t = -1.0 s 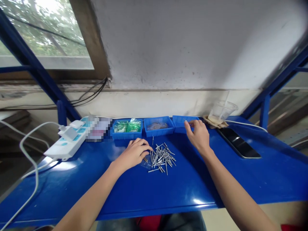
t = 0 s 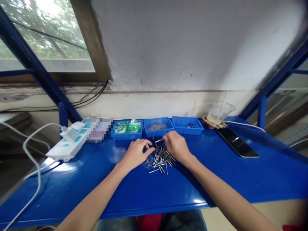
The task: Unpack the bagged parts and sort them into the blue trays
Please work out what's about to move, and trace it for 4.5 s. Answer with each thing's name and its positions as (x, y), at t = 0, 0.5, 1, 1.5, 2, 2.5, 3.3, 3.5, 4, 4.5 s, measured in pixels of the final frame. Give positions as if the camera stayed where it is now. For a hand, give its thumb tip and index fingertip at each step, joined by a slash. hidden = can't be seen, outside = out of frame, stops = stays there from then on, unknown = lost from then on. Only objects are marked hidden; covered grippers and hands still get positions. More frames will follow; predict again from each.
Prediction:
silver metal pin: (159, 141) (155, 144) (186, 119) hidden hidden hidden hidden hidden hidden hidden
silver metal pin: hidden hidden hidden hidden hidden (152, 145) (154, 144) (181, 121) hidden hidden
silver metal pin: hidden hidden hidden hidden hidden hidden hidden hidden (153, 144) (181, 120)
left hand: (154, 148)/(152, 147) (151, 143)/(150, 149) (154, 153)/(155, 154) (149, 141)/(148, 146) (155, 147)/(156, 148) (145, 145)/(147, 148) (150, 143)/(153, 144) (151, 151)/(153, 149) (150, 143)/(153, 143) (145, 151)/(144, 151)
right hand: (167, 135)/(167, 138) (159, 144)/(158, 142) (184, 124)/(187, 119) (155, 148)/(153, 144) (179, 127)/(178, 126) (156, 147)/(153, 142) (160, 142)/(158, 143) (179, 125)/(179, 123) (157, 147)/(155, 145) (183, 124)/(184, 123)

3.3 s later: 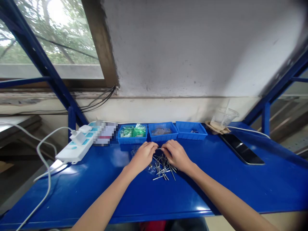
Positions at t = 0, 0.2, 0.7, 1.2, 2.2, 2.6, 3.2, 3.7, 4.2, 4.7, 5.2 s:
silver metal pin: (159, 149) (185, 126) hidden hidden hidden hidden hidden hidden hidden hidden hidden
silver metal pin: hidden hidden (158, 148) (185, 125) hidden hidden hidden hidden hidden hidden hidden
silver metal pin: hidden hidden hidden (150, 156) (158, 152) (159, 152) hidden hidden hidden hidden hidden
silver metal pin: hidden hidden hidden hidden hidden hidden (158, 154) (169, 138) hidden hidden hidden
left hand: (155, 147)/(158, 149) (156, 155)/(158, 154) (155, 147)/(157, 147) (150, 155)/(149, 156) (157, 150)/(155, 159) (156, 148)/(156, 158) (153, 152)/(152, 156) (157, 152)/(159, 153) (156, 154)/(157, 155) (155, 148)/(157, 151) (156, 156)/(156, 159)
right hand: (164, 147)/(163, 148) (183, 130)/(183, 128) (162, 152)/(160, 150) (188, 130)/(188, 128) (160, 154)/(160, 155) (163, 152)/(163, 154) (168, 145)/(167, 143) (176, 139)/(176, 141) (164, 148)/(163, 142) (162, 153)/(161, 153) (181, 134)/(182, 133)

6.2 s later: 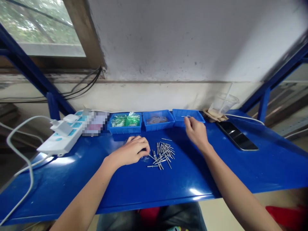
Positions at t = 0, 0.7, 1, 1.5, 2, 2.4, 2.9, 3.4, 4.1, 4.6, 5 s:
silver metal pin: hidden (154, 141) (182, 116) hidden hidden hidden hidden hidden hidden hidden hidden
silver metal pin: hidden hidden hidden (154, 141) (156, 139) (184, 119) hidden hidden hidden hidden hidden
left hand: (148, 151)/(147, 155) (151, 139)/(151, 147) (155, 153)/(155, 152) (149, 139)/(151, 144) (150, 141)/(154, 145) (152, 152)/(152, 154) (151, 139)/(151, 144) (164, 139)/(165, 139) (153, 137)/(156, 137) (150, 137)/(150, 142) (151, 134)/(152, 141)
right hand: (185, 119)/(185, 126) (158, 141)/(157, 143) (184, 119)/(184, 123) (156, 142)/(155, 141) (161, 138)/(160, 139) (184, 120)/(186, 116) (161, 138)/(159, 139) (180, 122)/(179, 120) (179, 122)/(178, 123) (160, 139)/(157, 133) (162, 139)/(156, 138)

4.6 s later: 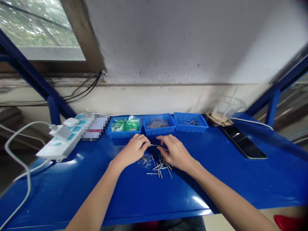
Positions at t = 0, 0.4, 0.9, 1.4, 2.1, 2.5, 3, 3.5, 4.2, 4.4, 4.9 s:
silver metal pin: (154, 145) (155, 144) (156, 144) (177, 122) hidden hidden hidden hidden hidden hidden hidden
silver metal pin: hidden hidden hidden hidden hidden hidden (153, 152) (163, 136) hidden hidden hidden
silver metal pin: hidden hidden hidden hidden hidden hidden hidden hidden (155, 145) (157, 143) (159, 138)
left hand: (150, 143)/(150, 148) (151, 141)/(152, 147) (153, 141)/(153, 147) (155, 153)/(157, 152) (152, 158)/(157, 160) (150, 152)/(151, 156) (147, 147)/(147, 151) (151, 147)/(154, 147) (153, 145)/(155, 145) (155, 143)/(157, 142) (157, 141)/(158, 149)
right hand: (160, 145)/(157, 139) (162, 146)/(156, 144) (165, 146)/(156, 143) (180, 126)/(180, 127) (162, 142)/(161, 138) (161, 143)/(160, 140) (158, 147)/(157, 143) (171, 133)/(170, 134) (158, 146)/(156, 146) (160, 144)/(158, 144) (167, 139)/(165, 141)

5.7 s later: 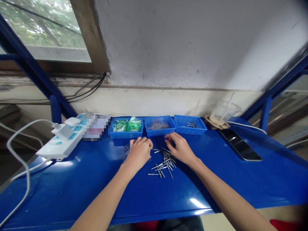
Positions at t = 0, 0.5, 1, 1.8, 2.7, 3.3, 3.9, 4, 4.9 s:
silver metal pin: (155, 150) (158, 147) (160, 142) hidden hidden hidden hidden hidden hidden
silver metal pin: hidden hidden hidden (161, 146) (159, 146) (162, 145) (185, 125) hidden hidden
left hand: (150, 146)/(152, 148) (153, 146)/(154, 149) (156, 144)/(156, 143) (157, 145)/(159, 147) (156, 141)/(159, 144) (158, 141)/(160, 144) (166, 160)/(164, 161) (164, 158)/(164, 160) (160, 145)/(161, 145)
right hand: (167, 141)/(164, 138) (163, 146)/(162, 146) (168, 141)/(166, 144) (166, 146)/(164, 148) (163, 149)/(161, 151) (166, 147)/(164, 149) (186, 128)/(189, 123) (178, 133)/(178, 130) (168, 144)/(165, 146)

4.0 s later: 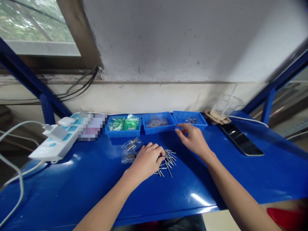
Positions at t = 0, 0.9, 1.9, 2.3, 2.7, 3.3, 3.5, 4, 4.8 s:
silver metal pin: hidden hidden (157, 150) (158, 148) (159, 141) (161, 142) (184, 121) hidden hidden
silver metal pin: hidden hidden hidden hidden hidden hidden hidden (158, 150) (190, 119)
left hand: (164, 156)/(163, 158) (159, 144)/(159, 143) (154, 150)/(153, 154) (155, 146)/(157, 150) (155, 141)/(156, 143) (157, 143)/(158, 145) (161, 154)/(158, 155) (156, 152)/(155, 153) (162, 154)/(162, 156)
right hand: (178, 130)/(178, 127) (167, 142)/(164, 144) (168, 143)/(166, 141) (162, 149)/(160, 148) (165, 143)/(163, 143) (168, 140)/(165, 142) (190, 123)/(188, 123) (169, 137)/(167, 133) (191, 120)/(191, 116)

